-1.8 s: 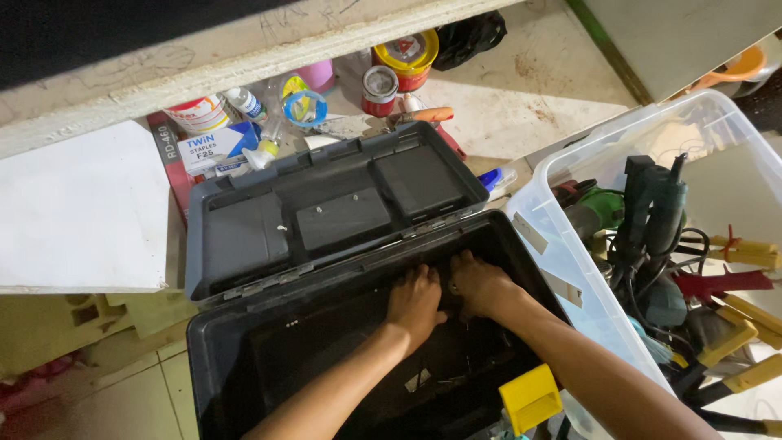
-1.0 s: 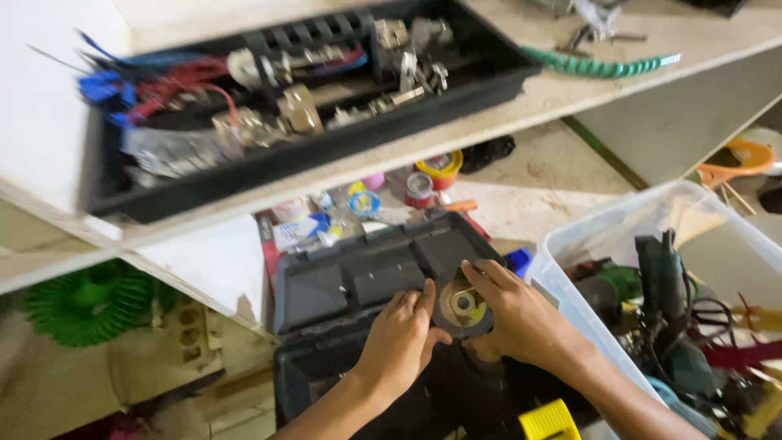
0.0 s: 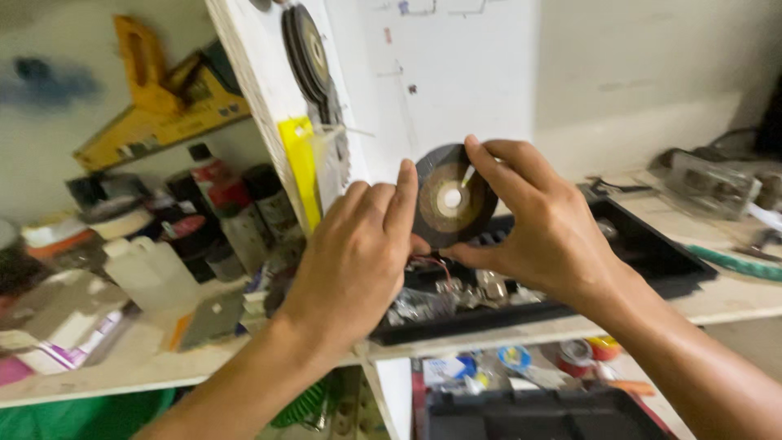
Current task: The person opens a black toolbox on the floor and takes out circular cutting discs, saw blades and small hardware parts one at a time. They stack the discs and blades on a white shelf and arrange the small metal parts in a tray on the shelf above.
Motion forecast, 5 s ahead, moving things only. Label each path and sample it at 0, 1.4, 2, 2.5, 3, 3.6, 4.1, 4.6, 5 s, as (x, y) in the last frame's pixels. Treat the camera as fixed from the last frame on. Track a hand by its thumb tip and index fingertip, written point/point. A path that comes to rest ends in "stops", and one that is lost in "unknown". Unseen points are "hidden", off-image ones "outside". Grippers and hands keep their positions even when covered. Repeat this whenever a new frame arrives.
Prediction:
black cutting disc with faded yellow label: (451, 197) (312, 46) stops
left hand: (418, 231)/(409, 166) (299, 48)/(309, 55) (412, 112)/(420, 112) (622, 396)/(616, 395) outside outside outside outside outside
right hand: (457, 248)/(469, 138) (341, 117)/(342, 55) (439, 154)/(440, 97) (641, 415)/(632, 376) outside outside outside outside outside

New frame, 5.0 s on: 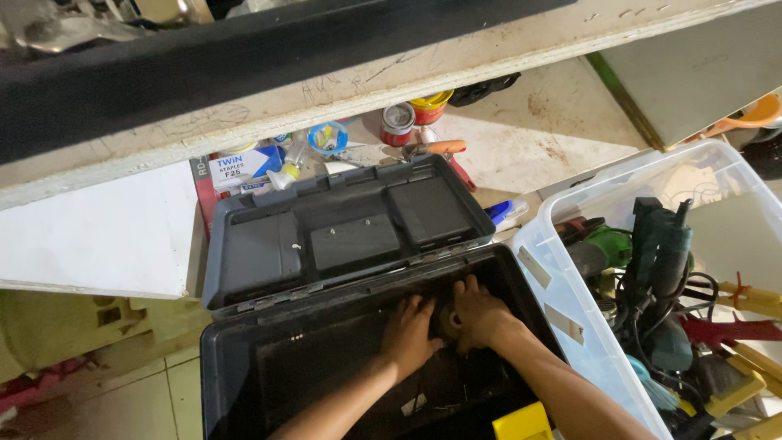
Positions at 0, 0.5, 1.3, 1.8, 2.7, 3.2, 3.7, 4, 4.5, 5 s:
black cutting disc with yellow label: (451, 321) (443, 316) (380, 231) hidden hidden hidden hidden hidden hidden hidden
left hand: (442, 343)/(432, 297) (434, 349)/(431, 319) (310, 359)/(275, 233) unknown
right hand: (466, 352)/(463, 293) (459, 359)/(448, 291) (383, 363)/(372, 186) unknown

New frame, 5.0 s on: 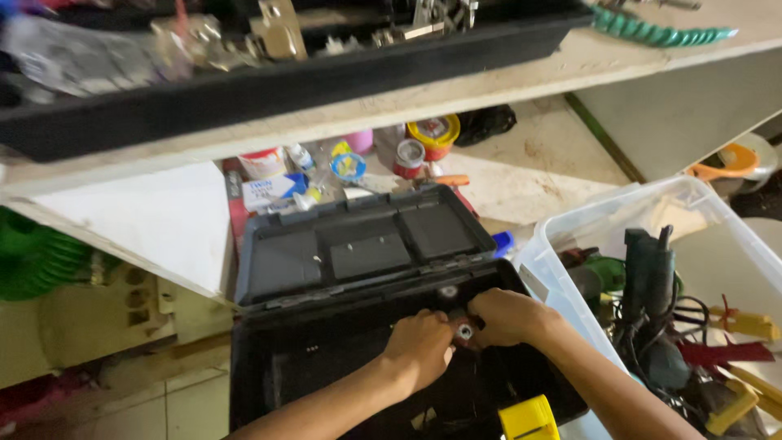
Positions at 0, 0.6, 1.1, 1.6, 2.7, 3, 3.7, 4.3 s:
black cutting disc with red label: (464, 331) (456, 325) (458, 323) (460, 311) hidden hidden hidden hidden
left hand: (450, 348)/(451, 333) (451, 349)/(440, 308) (452, 351)/(438, 313) (442, 344)/(431, 286) unknown
right hand: (472, 347)/(484, 330) (470, 354)/(464, 297) (469, 357)/(465, 294) (461, 352)/(466, 261) unknown

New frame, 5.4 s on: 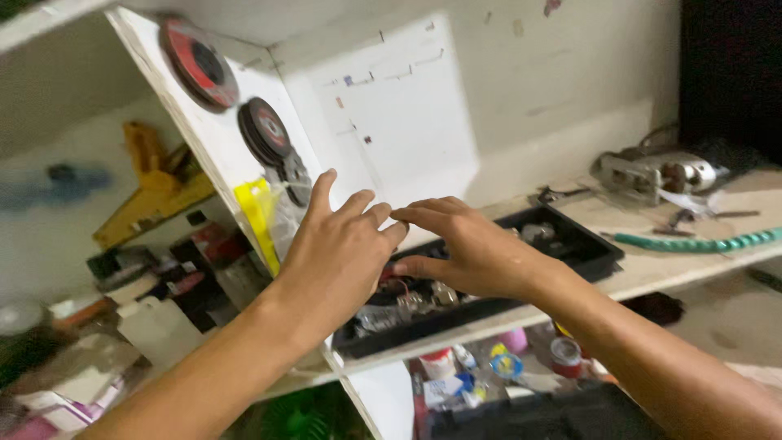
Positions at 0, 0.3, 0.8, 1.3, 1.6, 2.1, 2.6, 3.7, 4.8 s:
black cutting disc with bright yellow label: hidden outside outside outside outside outside outside (448, 337) (260, 109)
left hand: (374, 252)/(391, 232) (520, 398)/(526, 382) outside outside outside outside outside (420, 377)/(395, 309) (251, 134)/(230, 81)
right hand: (404, 273)/(397, 213) (539, 399)/(524, 355) outside outside outside outside outside (447, 385)/(446, 289) (259, 143)/(267, 95)

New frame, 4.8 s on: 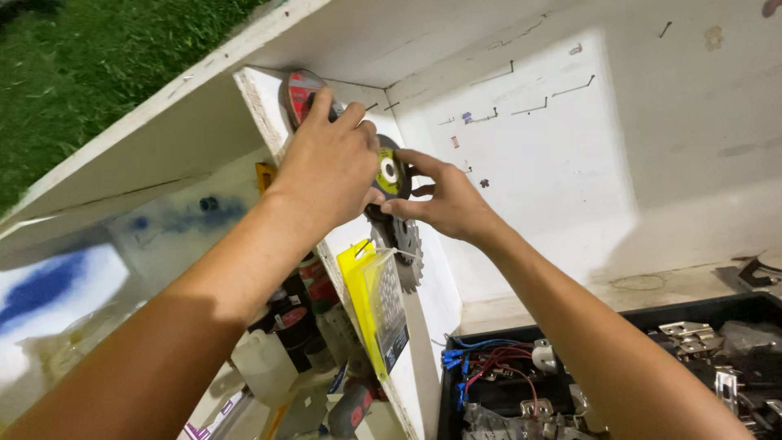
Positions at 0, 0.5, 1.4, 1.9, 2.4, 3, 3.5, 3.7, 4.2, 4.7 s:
black cutting disc with bright yellow label: (389, 170) (385, 178) (377, 183) stops
left hand: (377, 202)/(361, 144) (366, 188)/(353, 178) (465, 299)/(459, 270) outside outside outside outside outside outside outside
right hand: (385, 211)/(396, 152) (389, 209)/(394, 171) (501, 286)/(481, 232) outside outside outside outside outside outside outside

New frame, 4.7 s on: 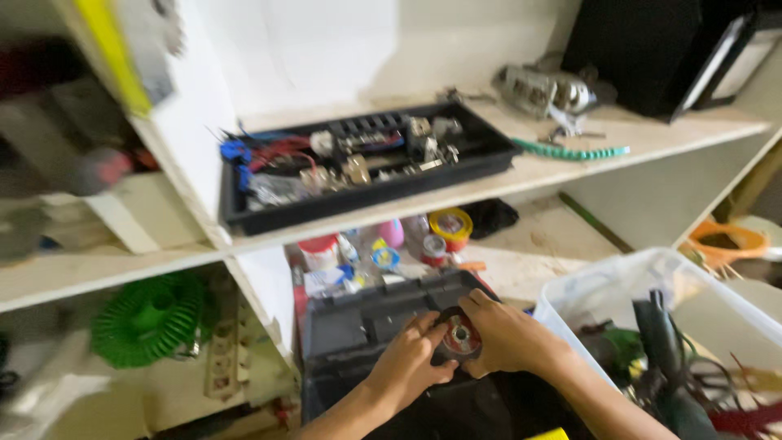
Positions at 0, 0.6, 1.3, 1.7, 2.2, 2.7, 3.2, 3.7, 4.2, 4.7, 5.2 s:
worn black cutting disc with red label: (461, 334) (290, 75) outside outside outside hidden hidden hidden hidden hidden hidden
left hand: (453, 368)/(449, 327) (300, 148)/(285, 67) outside outside outside outside (396, 205)/(398, 177) (472, 338)/(471, 299) (468, 387)/(464, 363) (471, 405)/(466, 364) (473, 404)/(464, 360)
right hand: (472, 367)/(460, 307) (322, 148)/(319, 27) outside outside outside outside (413, 205)/(411, 174) (476, 336)/(473, 298) (487, 383)/(482, 366) (490, 398)/(475, 359) (492, 407)/(476, 360)

